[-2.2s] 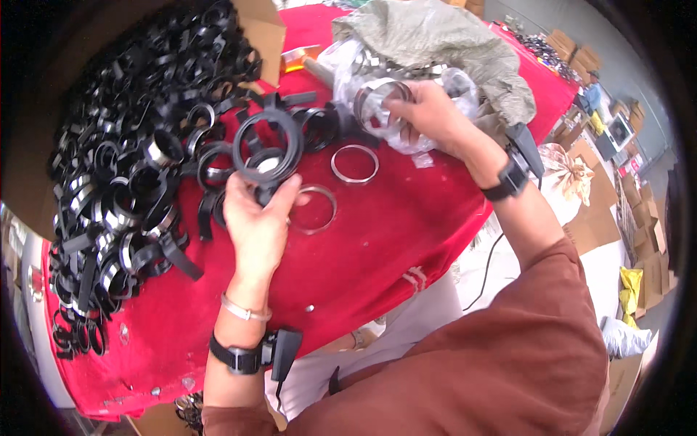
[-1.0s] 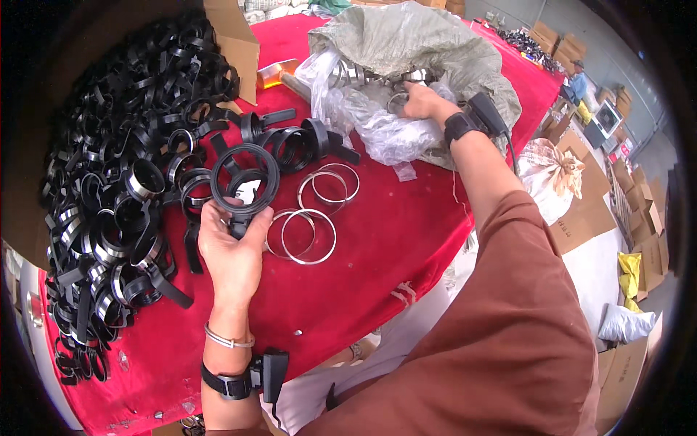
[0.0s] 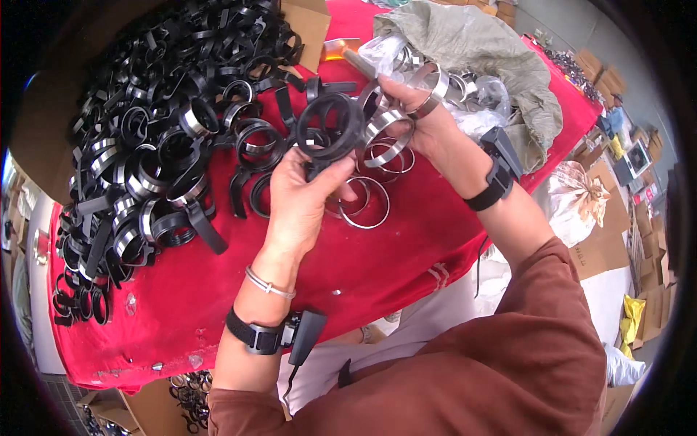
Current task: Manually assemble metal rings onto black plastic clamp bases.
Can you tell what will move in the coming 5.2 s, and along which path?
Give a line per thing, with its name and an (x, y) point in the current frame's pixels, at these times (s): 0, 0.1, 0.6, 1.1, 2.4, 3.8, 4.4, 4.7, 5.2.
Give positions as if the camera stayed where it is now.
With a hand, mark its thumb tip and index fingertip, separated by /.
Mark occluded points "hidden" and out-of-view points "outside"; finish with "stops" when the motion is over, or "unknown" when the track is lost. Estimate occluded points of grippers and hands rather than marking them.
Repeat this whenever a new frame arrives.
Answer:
black plastic clamp base: (330, 128) (328, 128) (293, 127) (283, 122) (318, 131) (363, 148) (367, 153) (348, 62) (281, 106)
shiny metal ring: (364, 203) (364, 203) (364, 203) (364, 204) (356, 176) (371, 149) (370, 154) (345, 63) (281, 107)
shiny metal ring: (388, 137) (380, 151) (390, 154) (399, 140) stops
shiny metal ring: (428, 90) (418, 95) (395, 99) (412, 127) hidden hidden hidden hidden hidden
left hand: (348, 164)/(342, 146) (345, 165)/(338, 147) (309, 149)/(310, 149) (271, 132)/(291, 137) (320, 162)/(331, 149) (336, 155)/(353, 157) (346, 156)/(360, 167) (210, 122)/(222, 131) (201, 135)/(223, 136)
right hand: (381, 78)/(380, 89) (374, 85)/(372, 94) (376, 81)/(374, 92) (361, 226)/(376, 175) (378, 202)/(358, 147) (371, 181)/(368, 112) (390, 104)/(380, 146) (363, 36)/(359, 73) (280, 220)/(286, 204)

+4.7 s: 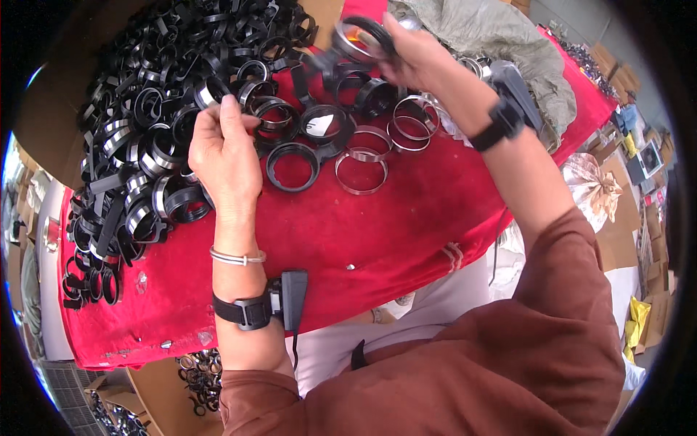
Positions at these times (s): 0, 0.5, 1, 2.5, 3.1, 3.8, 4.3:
black plastic clamp base: (362, 41) (296, 83) stops
black plastic clamp base: (292, 167) (282, 166) (258, 95) (300, 104) (329, 116) (332, 112) (342, 126)
shiny metal ring: (359, 43) (296, 83) stops
shiny metal ring: (360, 172) (360, 172) (361, 174) (350, 171) (374, 116) (339, 110) (344, 125)
left hand: (226, 97)/(237, 107) (216, 110)/(238, 112) (257, 101)/(273, 102) (328, 152)/(302, 123) (292, 108)/(326, 97) (303, 111)/(315, 91) (305, 117)/(328, 115)
right hand: (376, 16)/(373, 52) (295, 196)/(301, 179) (352, 172)/(389, 130) (368, 203)/(356, 134) (373, 154)/(390, 83) (339, 133)/(356, 77) (358, 94)/(351, 91)

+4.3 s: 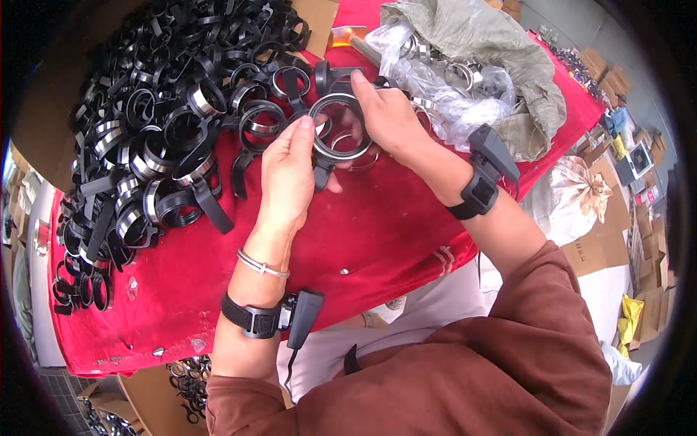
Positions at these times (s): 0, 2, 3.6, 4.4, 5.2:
black plastic clamp base: (339, 129) (348, 158) (294, 73) stops
black plastic clamp base: (317, 129) (317, 129) (304, 120) (305, 105) (332, 120)
shiny metal ring: (340, 128) (358, 157) (294, 73) stops
shiny metal ring: (356, 152) hidden (349, 150) (361, 145) (355, 125)
left hand: (302, 119)/(325, 118) (335, 133)/(343, 116) (322, 141)/(324, 134) (335, 158)/(317, 133) (326, 142)/(339, 136)
right hand: (354, 97)/(348, 94) (351, 195)/(354, 130) (349, 179)/(356, 116) (371, 179)/(378, 118) (360, 151)/(365, 106)

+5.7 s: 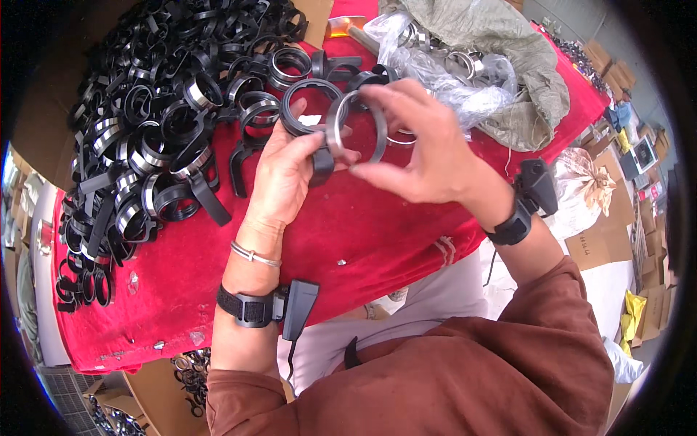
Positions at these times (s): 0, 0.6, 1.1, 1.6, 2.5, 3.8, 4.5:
black plastic clamp base: (311, 108) (335, 122) (342, 127) (366, 100) (288, 94) stops
black plastic clamp base: hidden hidden hidden hidden (349, 89) (293, 102) (296, 99)
shiny metal ring: (356, 130) (344, 120) (343, 126) (367, 98) (293, 93) stops
shiny metal ring: (404, 108) (404, 108) (404, 108) (404, 108) (404, 108) (380, 102) (358, 130)
left hand: (312, 130)/(308, 102) (297, 113)/(309, 93) (299, 117)/(326, 119) (336, 121)/(304, 106) (273, 116)/(280, 103) (315, 121)/(314, 107) (327, 128)/(320, 114)
right hand: (365, 166)/(371, 95) (357, 147)/(346, 80) (352, 74)/(354, 87) (361, 54)/(370, 95) (336, 78)/(319, 66) (406, 95)/(385, 107) (392, 177)/(379, 142)

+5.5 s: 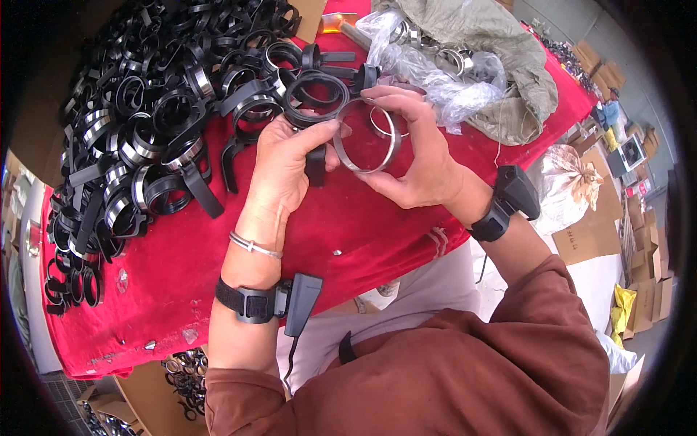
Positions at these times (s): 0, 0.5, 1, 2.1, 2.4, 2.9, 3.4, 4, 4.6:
black plastic clamp base: (316, 99) (309, 93) (340, 103) (339, 32) (243, 61) hidden hidden hidden hidden
black plastic clamp base: (321, 81) (321, 81) (321, 81) (321, 81) (322, 84) (303, 89) (308, 94) (329, 94) (330, 103)
shiny metal ring: (366, 136) (370, 126) (352, 100) (341, 30) (243, 63) hidden hidden hidden hidden
shiny metal ring: (388, 120) (388, 120) (388, 120) (388, 120) (388, 120) (388, 120) (388, 115) (380, 122) (356, 156)
left hand: (329, 121)/(334, 111) (321, 111)/(327, 103) (303, 102)/(317, 83) (331, 116)/(320, 96) (311, 116)/(315, 115) (280, 108)/(305, 104) (318, 127)/(308, 112) (350, 132)/(323, 113) (336, 136)/(326, 117)
right hand: (371, 167)/(382, 96) (377, 157)/(374, 97) (368, 126)/(355, 66) outside/(335, 26) (313, 117)/(327, 109) (341, 86)/(350, 91) (378, 135)/(400, 89) (368, 155)/(393, 89) (377, 172)/(360, 125)

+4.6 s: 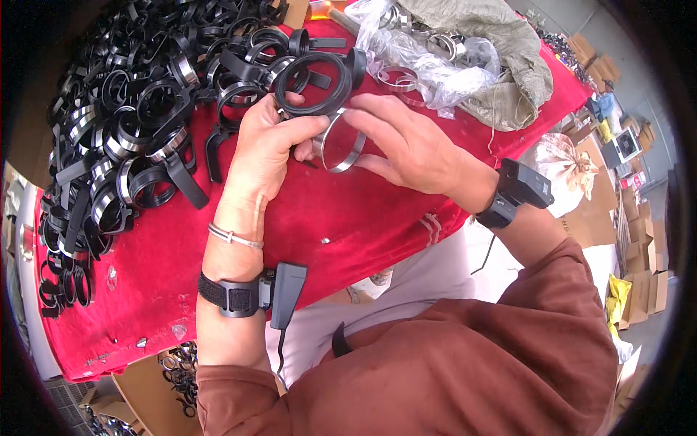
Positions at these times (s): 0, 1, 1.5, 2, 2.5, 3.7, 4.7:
black plastic clamp base: (313, 85) (309, 88) (323, 82) (318, 86) (352, 94) (275, 26) (275, 26)
black plastic clamp base: (356, 68) (356, 68) (356, 68) (356, 68) (356, 68) (305, 118) (286, 83)
shiny metal ring: (342, 141) (348, 153) (334, 81) (320, 86) (352, 97) (274, 25) (274, 25)
left hand: (321, 121)/(311, 102) (297, 95)/(306, 93) (291, 93)/(305, 80) (297, 88)/(309, 92) (311, 94)/(302, 96) (289, 99)/(308, 103) (313, 107)/(305, 98)
right hand: (365, 157)/(346, 108) (369, 185)/(344, 133) (335, 112)/(351, 49) (325, 89)/(336, 56) (359, 62)/(371, 114) (388, 94)/(408, 73) (392, 121)/(398, 56)

